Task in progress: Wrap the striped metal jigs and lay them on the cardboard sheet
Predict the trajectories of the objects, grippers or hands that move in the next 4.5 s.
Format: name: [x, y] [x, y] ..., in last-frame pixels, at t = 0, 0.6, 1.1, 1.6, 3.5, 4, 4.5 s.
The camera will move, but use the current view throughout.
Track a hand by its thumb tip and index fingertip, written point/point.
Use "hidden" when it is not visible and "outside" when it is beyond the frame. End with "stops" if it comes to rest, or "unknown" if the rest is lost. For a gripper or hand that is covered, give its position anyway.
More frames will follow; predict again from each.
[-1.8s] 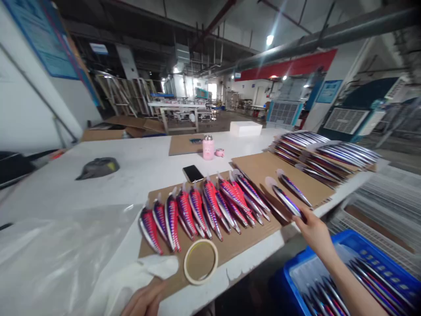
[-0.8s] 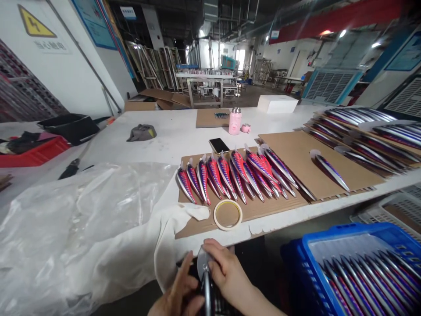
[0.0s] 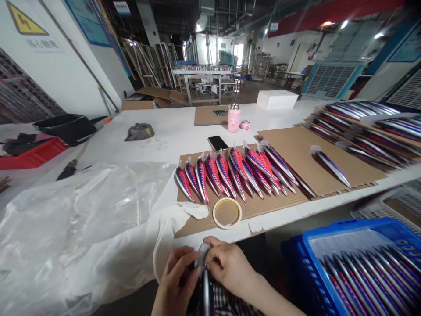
striped red and purple jig: [206, 285] [205, 287] [206, 287] [207, 287] [208, 292] [212, 295] [220, 272]
left hand: [196, 267]/[199, 255] [199, 266]/[200, 274] [197, 262]/[204, 262] [201, 265]/[205, 263] [202, 276]/[202, 292] [200, 268]/[196, 297] [180, 226]/[184, 221]

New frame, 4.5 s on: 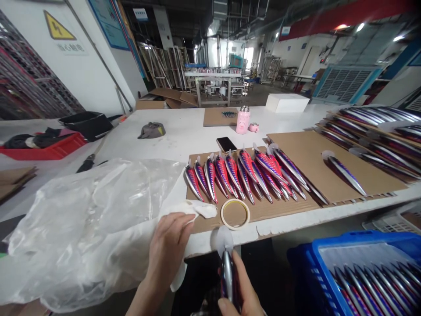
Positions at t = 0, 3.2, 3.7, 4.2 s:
striped red and purple jig: [227, 272] hidden [231, 237] [192, 178]
white cloth: [161, 235] hidden [162, 230] [162, 215]

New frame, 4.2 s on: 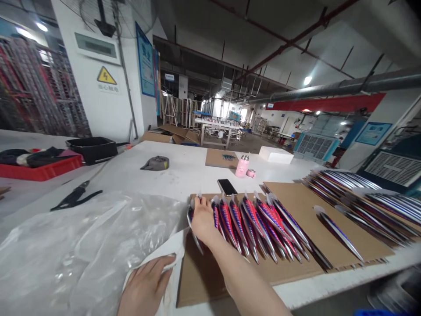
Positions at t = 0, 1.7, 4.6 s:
striped red and purple jig: [338, 233] [338, 233] outside
roll of masking tape: hidden outside [240, 275]
white cloth: [158, 272] [163, 303] [163, 303]
right hand: [197, 216]/[194, 200] outside outside

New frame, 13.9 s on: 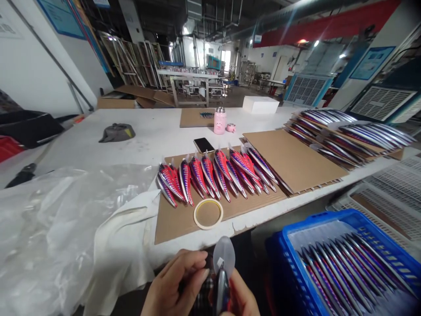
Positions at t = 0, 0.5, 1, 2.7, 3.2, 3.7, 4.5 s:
striped red and purple jig: hidden [221, 284] [217, 285] [210, 296] stops
left hand: [202, 271]/[205, 261] [205, 274]/[211, 273] [200, 275]/[201, 277] [197, 275]/[192, 280] unknown

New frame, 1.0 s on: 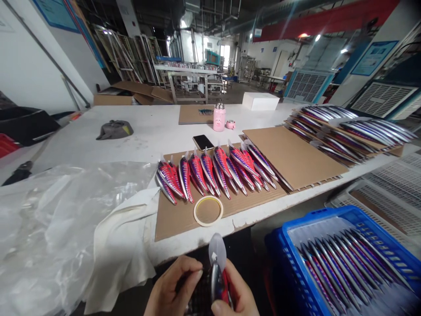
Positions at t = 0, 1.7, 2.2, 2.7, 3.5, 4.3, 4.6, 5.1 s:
striped red and purple jig: [218, 281] [211, 292] [210, 294] [209, 293] [209, 294] [213, 288] stops
left hand: [201, 272]/[202, 273] [197, 271]/[193, 276] unknown
right hand: [217, 311]/[214, 259] outside/[205, 268] outside/[207, 270] outside/[207, 268] outside/[207, 270] [207, 313]/[212, 266] [207, 312]/[211, 266] [208, 315]/[209, 268]

